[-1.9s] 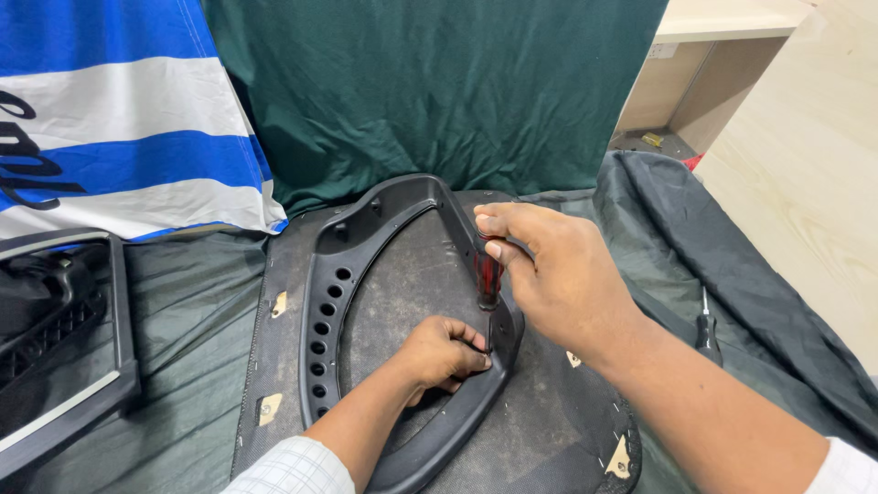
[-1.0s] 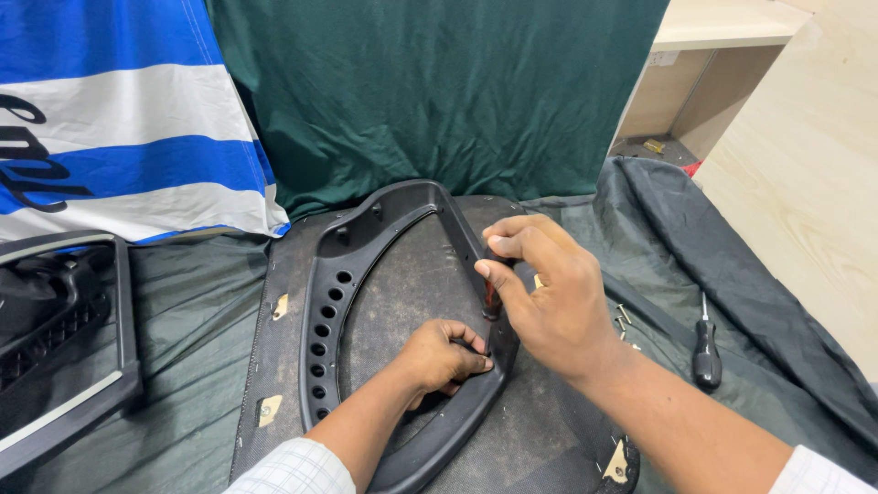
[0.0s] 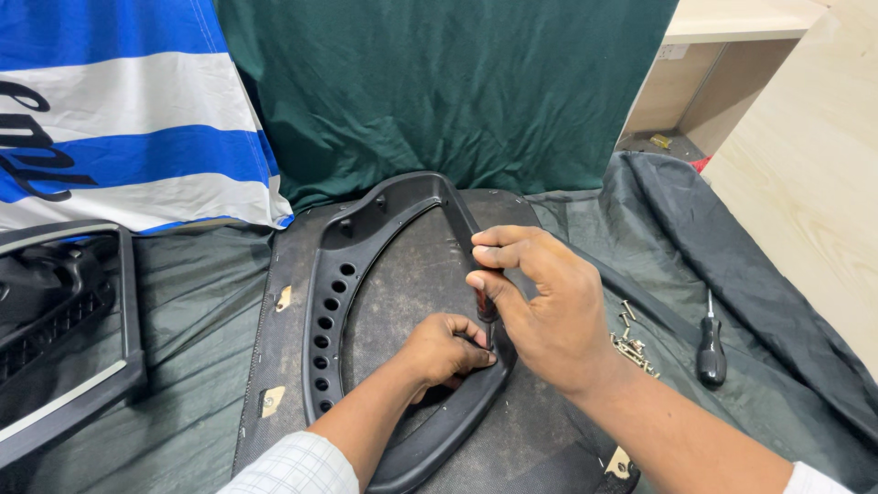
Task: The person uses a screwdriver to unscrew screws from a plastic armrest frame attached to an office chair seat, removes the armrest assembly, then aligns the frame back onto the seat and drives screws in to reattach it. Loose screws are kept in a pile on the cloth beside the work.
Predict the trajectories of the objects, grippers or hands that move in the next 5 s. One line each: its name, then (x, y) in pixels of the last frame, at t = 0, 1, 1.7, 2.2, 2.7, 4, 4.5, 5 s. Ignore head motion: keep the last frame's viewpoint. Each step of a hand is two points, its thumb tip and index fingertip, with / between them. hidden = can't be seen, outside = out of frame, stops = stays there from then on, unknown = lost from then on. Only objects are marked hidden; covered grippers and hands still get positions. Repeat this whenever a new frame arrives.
red and black screwdriver: (486, 302) (494, 287) (488, 295) (498, 297) (505, 291) (500, 290) (502, 292) (489, 292)
right hand: (476, 273)/(485, 251) (501, 257)/(491, 222) (488, 266)/(482, 243) (490, 265)/(503, 256) (499, 259)/(519, 245) (499, 249)/(505, 233) (494, 250)/(506, 237) (490, 254)/(486, 240)

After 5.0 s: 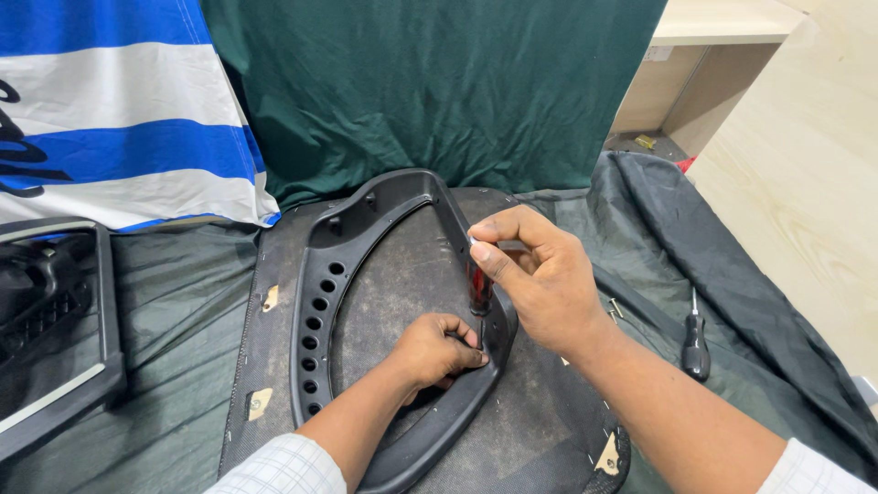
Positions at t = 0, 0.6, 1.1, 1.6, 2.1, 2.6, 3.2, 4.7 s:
left hand: (487, 361)/(475, 351) (486, 361)/(473, 351) (484, 361)/(473, 351) (484, 359)/(473, 351) (482, 362)/(473, 350) (480, 369)/(469, 351) (480, 371)/(469, 353) (466, 360)/(474, 349)
right hand: (480, 252)/(476, 238) (472, 235)/(464, 227) (488, 239)/(485, 224) (471, 244)/(473, 229) (466, 253)/(472, 244) (475, 260)/(483, 238) (503, 244)/(497, 227) (490, 253)/(511, 222)

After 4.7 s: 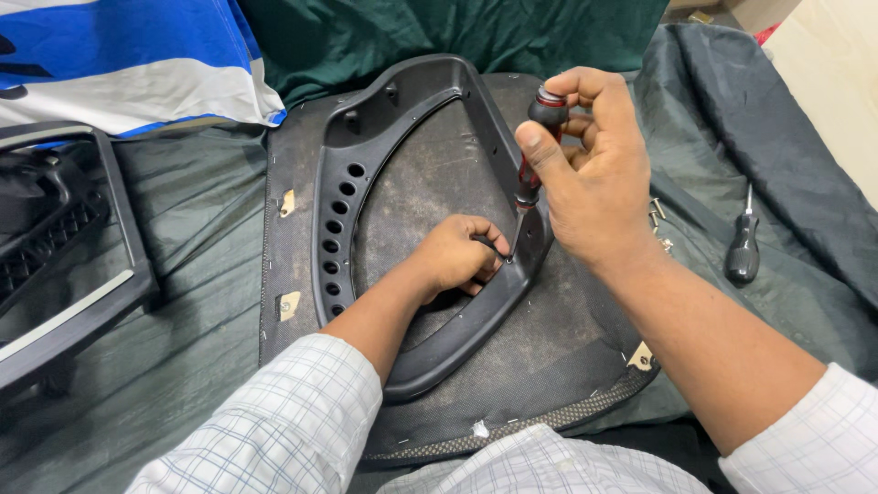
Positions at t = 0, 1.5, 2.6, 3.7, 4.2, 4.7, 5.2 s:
red and black screwdriver: (530, 178) (546, 320) (558, 327) (592, 337) (589, 327) (641, 334) (682, 349)
black plastic armrest frame: (423, 220) (422, 231) (428, 226) (448, 227) (447, 235) (462, 219) (462, 219)
small metal screw: (510, 258) hidden hidden hidden hidden (584, 223) (660, 243)
left hand: (495, 264)/(504, 253) (502, 263)/(492, 262) (501, 264)/(497, 264) (529, 248)/(522, 243) (531, 231)/(524, 231) (587, 226)/(569, 215) (660, 254)/(654, 245)
right hand: (528, 139)/(555, 98) (492, 234)/(481, 233) (500, 243)/(491, 235) (528, 241)/(516, 231) (547, 226)/(532, 214) (598, 234)/(582, 233) (667, 242)/(660, 244)

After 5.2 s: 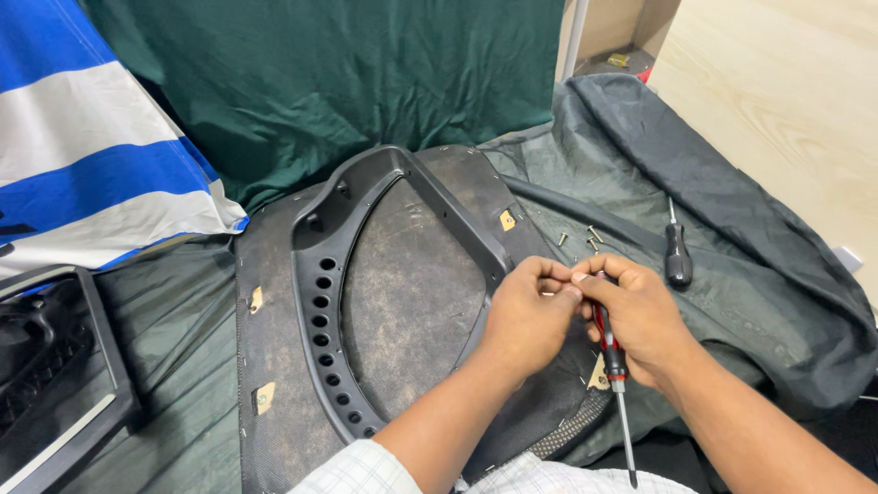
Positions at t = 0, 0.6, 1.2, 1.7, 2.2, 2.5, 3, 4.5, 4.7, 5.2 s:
red and black screwdriver: (615, 373) (638, 388) (658, 375) (600, 372) (544, 388) (531, 368) (531, 375) (522, 369) (456, 305) (458, 308)
black plastic armrest frame: (395, 291) (395, 291) (395, 291) (395, 291) (388, 302) (358, 309) (388, 282) stops
left hand: (571, 290)/(567, 283) (617, 350)/(619, 302) (625, 355)/(613, 303) (537, 345)/(548, 329) (491, 405)/(441, 343) (435, 394)/(407, 357) (312, 309)/(321, 249) (434, 368)/(420, 351) (436, 364)/(425, 352) (431, 360)/(423, 351)
right hand: (578, 278)/(573, 280) (622, 303)/(616, 307) (652, 293)/(648, 291) (560, 276)/(555, 278) (473, 300)/(487, 305) (482, 254)/(472, 271) (454, 278)/(456, 282) (430, 325)/(433, 318) (433, 326)/(437, 317) (436, 324)/(439, 307)

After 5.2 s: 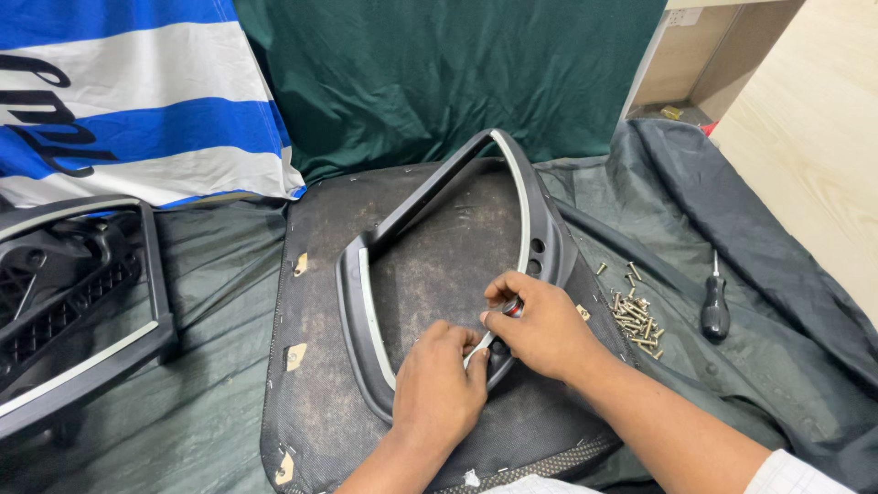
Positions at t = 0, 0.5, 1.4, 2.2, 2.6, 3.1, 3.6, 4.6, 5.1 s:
red and black screwdriver: (513, 309) (510, 316) (560, 390) (559, 385) (559, 386) (565, 385) (566, 385) (567, 389) (559, 395)
curved silver trim strip: (480, 347) (475, 350) (494, 338) (492, 330) (490, 331) (485, 335) (487, 333) stops
left hand: (482, 352)/(473, 342) (484, 362)/(469, 345) (475, 374)/(470, 352) (380, 323)/(366, 259) (379, 317)/(356, 250) (371, 309)/(358, 247) (381, 372)/(366, 256) (459, 371)/(458, 372) (468, 356)/(467, 362)
right hand: (490, 319)/(494, 305) (491, 325)/(489, 312) (508, 276)/(524, 255) (506, 281)/(507, 273) (505, 291)/(534, 238) (502, 295)/(536, 237) (501, 299)/(533, 241) (507, 305)/(535, 243) (501, 307)/(520, 260)

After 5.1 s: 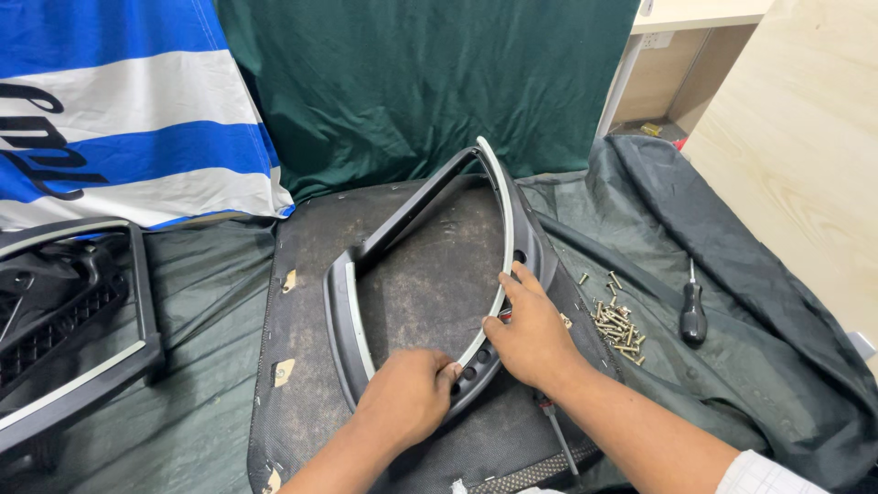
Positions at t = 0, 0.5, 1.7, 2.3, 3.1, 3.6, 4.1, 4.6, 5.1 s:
red and black screwdriver: (546, 405) (592, 409) (594, 355) hidden hidden hidden hidden hidden hidden
black plastic armrest frame: (435, 291) (423, 312) (416, 318) (413, 324) (404, 329) stops
curved silver trim strip: (477, 342) (465, 352) (438, 374) (433, 384) (445, 358) (473, 336) (474, 335) stops
left hand: (456, 368)/(455, 374) (413, 400)/(414, 397) (411, 405)/(418, 392) (409, 402)/(404, 401) (475, 352)/(455, 365) (470, 345)/(464, 362) (473, 344)/(462, 361) (476, 331)/(464, 358) (477, 330)/(461, 363)
right hand: (488, 320)/(505, 274) (510, 311)/(506, 294) (448, 373)/(459, 359) (446, 376)/(458, 369) (472, 351)/(484, 336) (519, 261)/(528, 228) (520, 254)/(543, 225) (525, 262)/(546, 226) (485, 316)/(526, 258)

